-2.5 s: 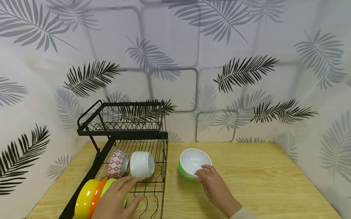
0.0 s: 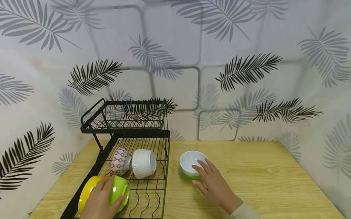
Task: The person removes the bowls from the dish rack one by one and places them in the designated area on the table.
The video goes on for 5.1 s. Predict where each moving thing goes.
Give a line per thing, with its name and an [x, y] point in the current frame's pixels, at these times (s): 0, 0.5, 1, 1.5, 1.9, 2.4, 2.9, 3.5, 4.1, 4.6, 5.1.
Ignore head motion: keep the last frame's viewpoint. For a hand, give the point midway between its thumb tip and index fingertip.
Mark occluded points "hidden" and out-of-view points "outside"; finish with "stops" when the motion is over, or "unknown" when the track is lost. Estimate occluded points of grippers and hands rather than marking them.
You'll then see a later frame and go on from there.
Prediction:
lime green bowl: [117, 193] [117, 194] [117, 194] [117, 195] [116, 195] [117, 195] [120, 193] [126, 190] [134, 184] [140, 182] [145, 178]
left hand: [125, 180] [123, 180] [120, 181] [119, 185] [119, 185] [118, 184] [119, 182] [125, 181] [133, 177] [138, 181] [147, 183]

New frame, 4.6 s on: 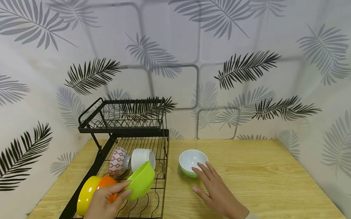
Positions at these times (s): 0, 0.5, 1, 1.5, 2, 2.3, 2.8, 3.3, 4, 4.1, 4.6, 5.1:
lime green bowl: [139, 181] [144, 178] [148, 175] [152, 175] [158, 175] [162, 176] [168, 178] [174, 182] [178, 183] [178, 183] stops
left hand: [137, 180] [146, 182] [150, 185] [155, 188] [157, 189] [162, 189] [167, 190] [171, 191] [177, 198] stops
right hand: [192, 172] [192, 173] [191, 173] [192, 174] [192, 173] [192, 174] [190, 176] [188, 180] [185, 185] [184, 186] [184, 188] [184, 193]

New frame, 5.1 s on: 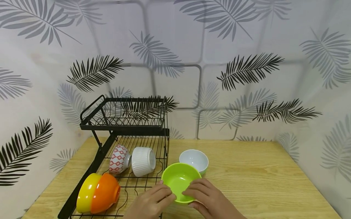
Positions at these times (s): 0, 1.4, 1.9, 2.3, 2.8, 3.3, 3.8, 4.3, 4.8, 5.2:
lime green bowl: [182, 183] [182, 185] [182, 185] [182, 183] [192, 173] [205, 165] [214, 161] [223, 158] [228, 158] [229, 159]
left hand: [178, 196] [180, 201] [178, 198] [179, 193] [165, 181] [148, 172] [141, 170] [137, 172] [136, 174] [134, 174]
right hand: [185, 192] [187, 198] [188, 197] [188, 194] [196, 187] [205, 178] [212, 172] [218, 167] [223, 166] [224, 166]

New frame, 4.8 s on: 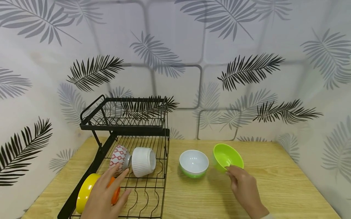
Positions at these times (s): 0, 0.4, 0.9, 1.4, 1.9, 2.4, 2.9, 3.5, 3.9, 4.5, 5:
left hand: [136, 174] [134, 175] [134, 176] [134, 177] [134, 178] [131, 175] [125, 175] [121, 176] [117, 177] [111, 182] [110, 188]
right hand: [223, 166] [225, 167] [224, 168] [224, 168] [224, 170] [223, 172] [216, 165] [213, 169] [213, 171] stops

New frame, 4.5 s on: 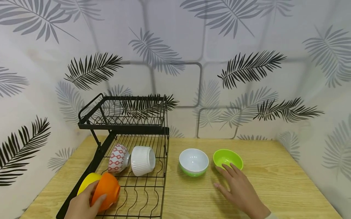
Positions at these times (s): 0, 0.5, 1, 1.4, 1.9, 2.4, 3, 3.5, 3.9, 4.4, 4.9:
orange bowl: [106, 192] [106, 193] [106, 193] [108, 191] [112, 185] [120, 181] [136, 185] [145, 188] [151, 188] [161, 188] [170, 183]
left hand: [110, 181] [109, 188] [109, 189] [109, 187] [111, 184] [119, 183] [132, 189] [140, 193] [146, 194] [161, 201] [171, 198]
right hand: [213, 170] [212, 172] [211, 173] [210, 172] [210, 173] [210, 173] [210, 173] stops

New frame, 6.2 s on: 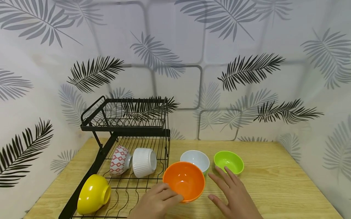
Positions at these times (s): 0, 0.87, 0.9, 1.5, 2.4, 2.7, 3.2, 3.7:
orange bowl: [184, 182] [191, 184] [191, 184] [195, 186] [196, 189] stops
left hand: [186, 201] [191, 201] stops
right hand: [206, 178] [203, 184] [202, 185] [199, 191] [199, 200] [199, 201] [198, 204] [200, 205]

